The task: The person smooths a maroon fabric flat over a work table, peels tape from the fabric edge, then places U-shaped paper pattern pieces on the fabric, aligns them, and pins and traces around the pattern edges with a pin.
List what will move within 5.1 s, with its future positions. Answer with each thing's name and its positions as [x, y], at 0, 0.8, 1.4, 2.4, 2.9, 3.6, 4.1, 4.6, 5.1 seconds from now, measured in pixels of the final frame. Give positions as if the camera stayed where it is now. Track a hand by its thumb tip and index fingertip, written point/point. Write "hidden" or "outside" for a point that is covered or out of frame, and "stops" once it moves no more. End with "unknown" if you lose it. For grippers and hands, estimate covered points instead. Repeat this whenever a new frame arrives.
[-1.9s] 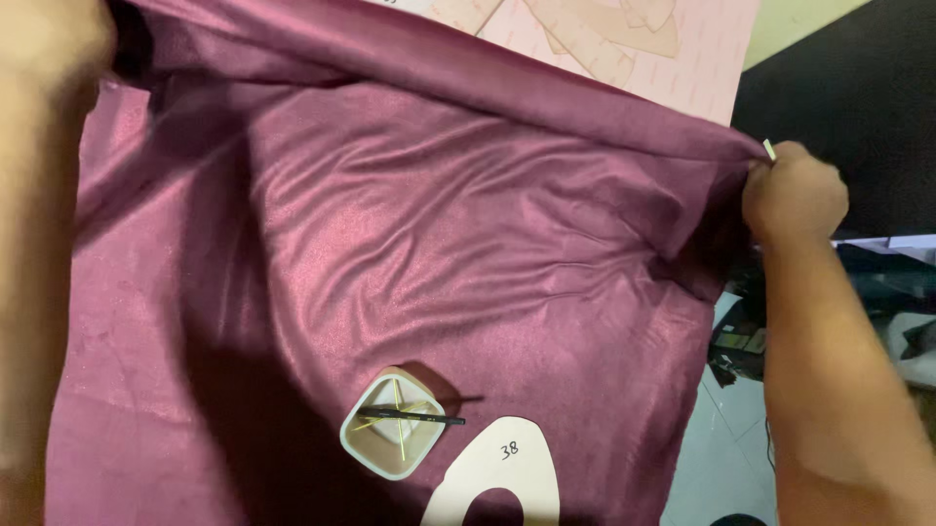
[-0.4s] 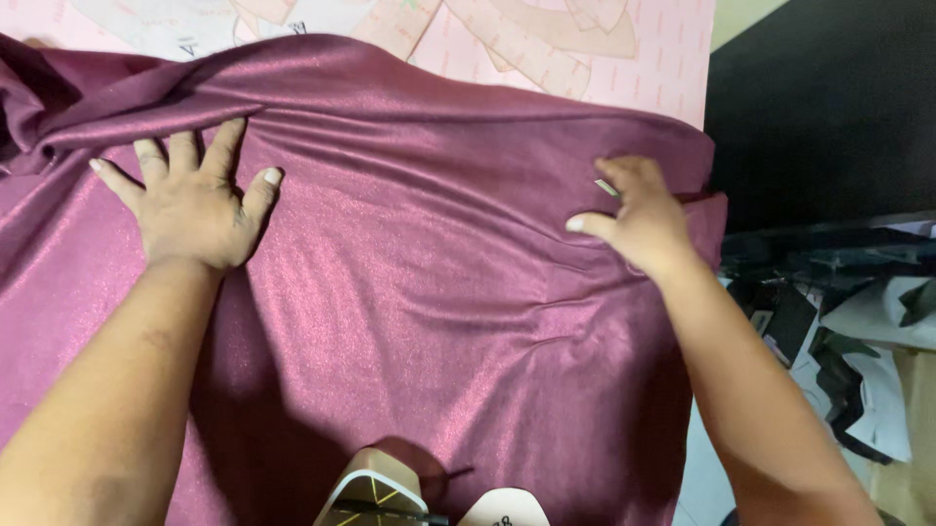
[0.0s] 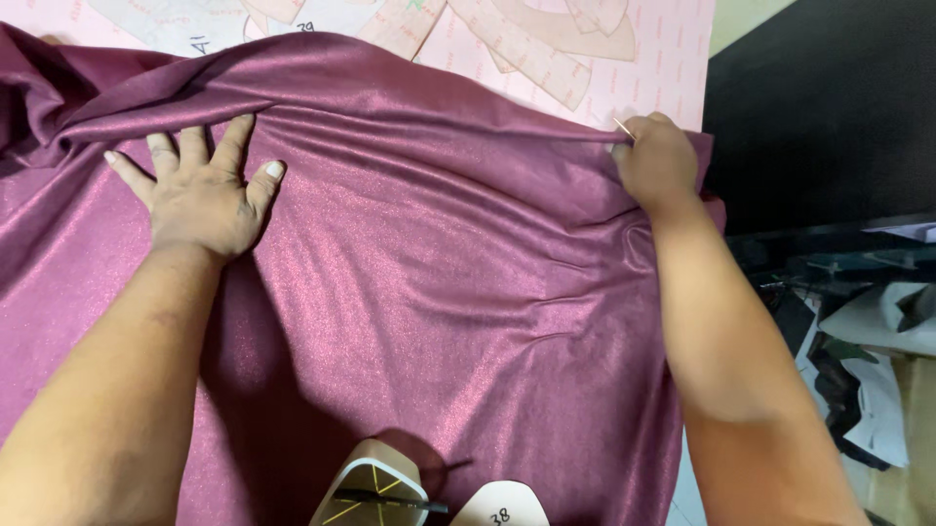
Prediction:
maroon fabric: [380, 292] [279, 355] [260, 397] [147, 397] [160, 407] [154, 415] [155, 417] [162, 402] [152, 425]
brown tape strip with handwriting: hidden [519, 329] [519, 329] [519, 329] [519, 329] [479, 359] stops
small plastic tub with pen and refills: [374, 489] [374, 489] [374, 489] outside outside stops
thin gold pin-like marking tool: [623, 127] [523, 475] hidden hidden hidden [483, 464] [476, 456] [488, 440] [490, 454]
left hand: [289, 162]/[247, 105] [509, 424]/[507, 445] [475, 431]/[476, 429] [448, 489]/[452, 483] [425, 492]/[435, 476] [436, 505]/[443, 480] [437, 503]/[436, 476] [423, 487]/[414, 481] [429, 481]/[428, 472]
right hand: [602, 141]/[616, 116] [520, 475]/[516, 451] [552, 485]/[542, 472] [284, 434]/[299, 408] outside/[473, 494] [442, 472]/[444, 472] [438, 472]/[445, 473] [453, 450]/[463, 457] [459, 469]/[457, 472]

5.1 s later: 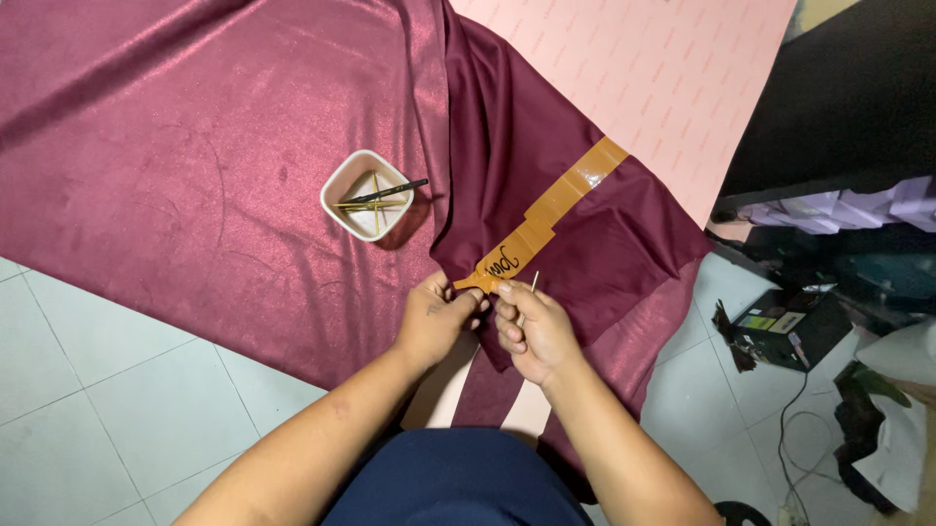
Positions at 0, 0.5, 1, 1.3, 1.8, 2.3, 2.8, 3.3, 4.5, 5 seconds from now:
maroon fabric: [300, 168] [301, 165] [297, 164] [301, 157] [317, 140] [322, 146] [313, 157] [332, 166] hidden hidden
brown tape strip with handwriting: [541, 216] [534, 222] [556, 198] [568, 200] [696, 129] [833, 99] [877, 168] [923, 239] outside outside
thin gold pin-like marking tool: [534, 282] hidden hidden hidden [871, 43] hidden hidden hidden outside outside
left hand: [478, 293]/[479, 287] [465, 288]/[467, 278] [465, 294]/[465, 305] [449, 299]/[444, 314] [409, 334]/[409, 347] [354, 351]/[356, 363] [269, 364]/[264, 380] [260, 359]/[244, 381] unknown
right hand: [506, 286]/[503, 291] [492, 313]/[499, 283] [509, 249]/[509, 244] [590, 169]/[589, 168] [823, 17]/[827, 23] outside unknown

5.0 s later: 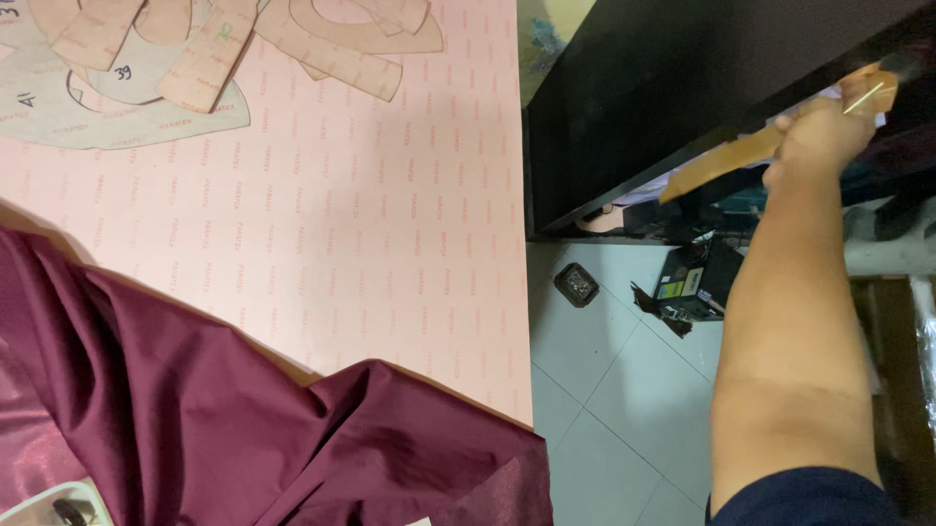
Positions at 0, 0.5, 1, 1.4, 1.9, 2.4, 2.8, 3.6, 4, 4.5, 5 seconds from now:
maroon fabric: hidden [141, 437] [8, 509] [252, 431] [152, 391] [118, 404] [152, 374] [138, 368] [163, 396] [178, 374] [221, 264]
brown tape strip with handwriting: [746, 150] [707, 171] stops
small plastic tub with pen and refills: [61, 508] [61, 508] [61, 508] [61, 508] [61, 508] [61, 508] [61, 508] [33, 509] [126, 312] stops
thin gold pin-like marking tool: [863, 98] hidden hidden hidden [537, 333] [538, 359] [539, 363] [423, 396] stops
right hand: [830, 95]/[859, 79] [508, 368]/[498, 346] outside/[362, 500] [434, 165]/[439, 148] [499, 326]/[519, 311] [502, 365]/[532, 346] [504, 363]/[536, 347] [414, 397]/[424, 389] [417, 396]/[429, 390] stops

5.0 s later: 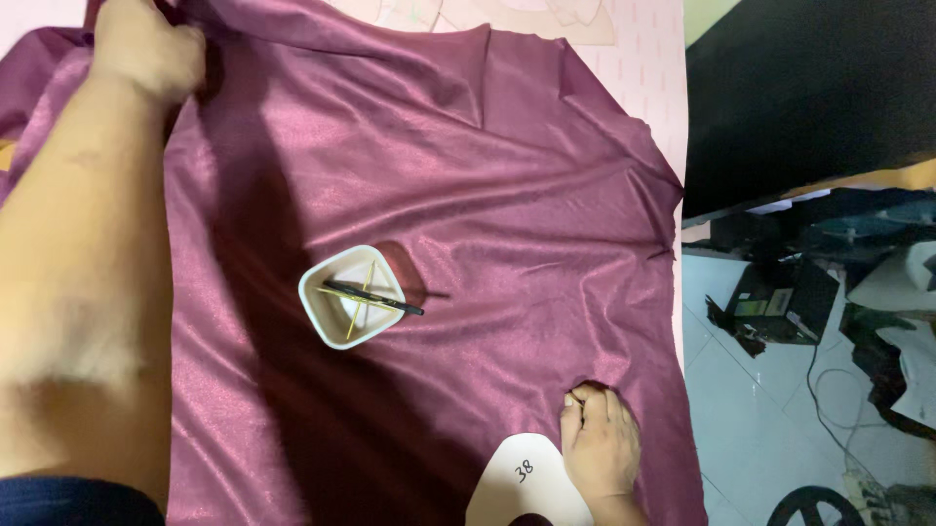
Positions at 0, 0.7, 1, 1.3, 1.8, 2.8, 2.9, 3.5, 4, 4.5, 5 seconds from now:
maroon fabric: [409, 248] [398, 323] [421, 344] [430, 321] [428, 321] [332, 410] [315, 414] [276, 404] [324, 412] [327, 430] [343, 446]
thin gold pin-like marking tool: [573, 397] [565, 390] [623, 309] [679, 230] [701, 190] outside outside outside outside outside outside
left hand: [194, 16]/outside [452, 513]/[444, 472] [575, 477]/[574, 419] [584, 484]/[578, 415] [578, 484]/[565, 406] outside/[213, 469] outside/[188, 474] outside/[69, 494] outside/[130, 501] outside outside
right hand: [569, 402]/[577, 395] [563, 395]/[572, 390] [618, 375]/[619, 368] [647, 233]/[671, 235] [670, 179]/[676, 184] outside/[625, 519] outside/[621, 518] outside outside outside outside

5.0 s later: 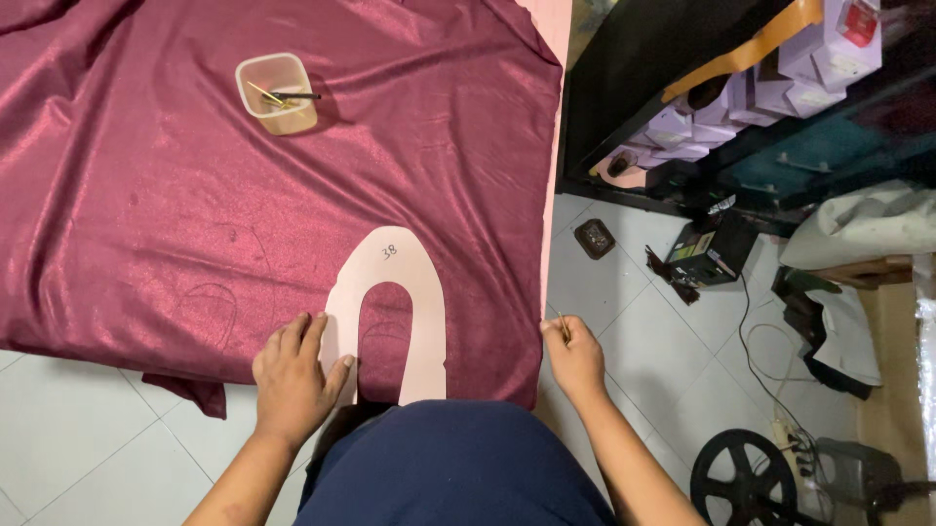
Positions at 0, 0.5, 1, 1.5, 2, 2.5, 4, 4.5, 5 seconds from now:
maroon fabric: [278, 190] [288, 171] [327, 189] [332, 199] [342, 179] stops
U-shaped paper pattern marked 38: [388, 264] [388, 264] [388, 264] [388, 264] [388, 264] [372, 263] [448, 236] [467, 220] [476, 219]
thin gold pin-like marking tool: [563, 327] [521, 228] [541, 108] [533, 101] [445, 125] [480, 21] [443, 217] [428, 193] [453, 190]
left hand: [352, 362]/[323, 317] [386, 330]/[361, 285] [380, 336]/[352, 294] [449, 341]/[403, 322] [449, 331]/[385, 345] [415, 348]/[381, 350] [483, 410]/[461, 448] [598, 337]/[590, 329] unknown
right hand: [546, 326]/[552, 328] [511, 229]/[519, 207] [527, 103]/[543, 80] [520, 101]/[532, 75] [446, 131]/[425, 110] [472, 30]/[463, 2] [458, 236]/[416, 210] [430, 213]/[424, 208] [456, 161]/[446, 161]

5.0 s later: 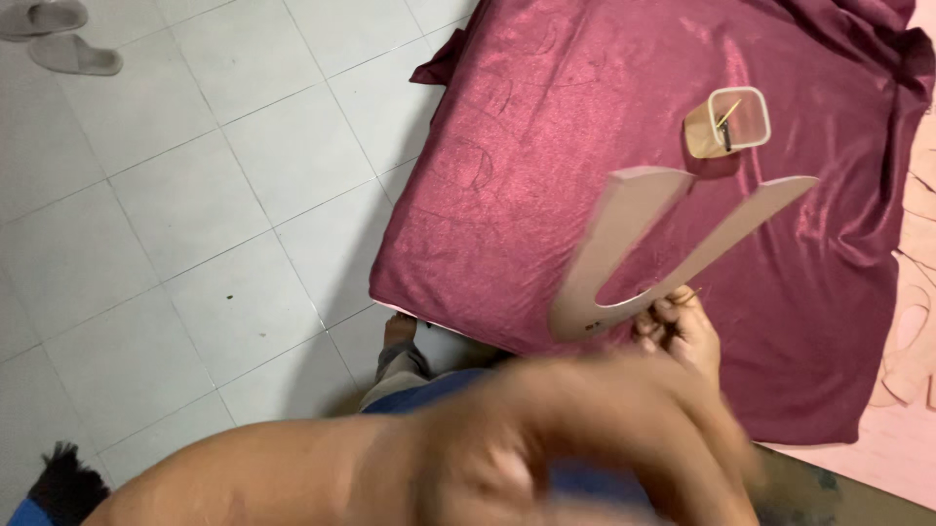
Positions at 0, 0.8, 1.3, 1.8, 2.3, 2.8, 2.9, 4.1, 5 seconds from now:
U-shaped paper pattern marked 38: [592, 313] [502, 285] [496, 275] stops
thin gold pin-like marking tool: [621, 302] [620, 347] [619, 334] [617, 338] [613, 341] [624, 339] [625, 339] [616, 348] [624, 349]
right hand: [662, 300]/[663, 289] [622, 342]/[613, 335] [603, 331]/[607, 325] [601, 340]/[611, 319] [599, 342]/[602, 332] [598, 337]/[603, 331] [598, 335]/[602, 330] [596, 351]/[605, 330] [604, 344]/[611, 329]

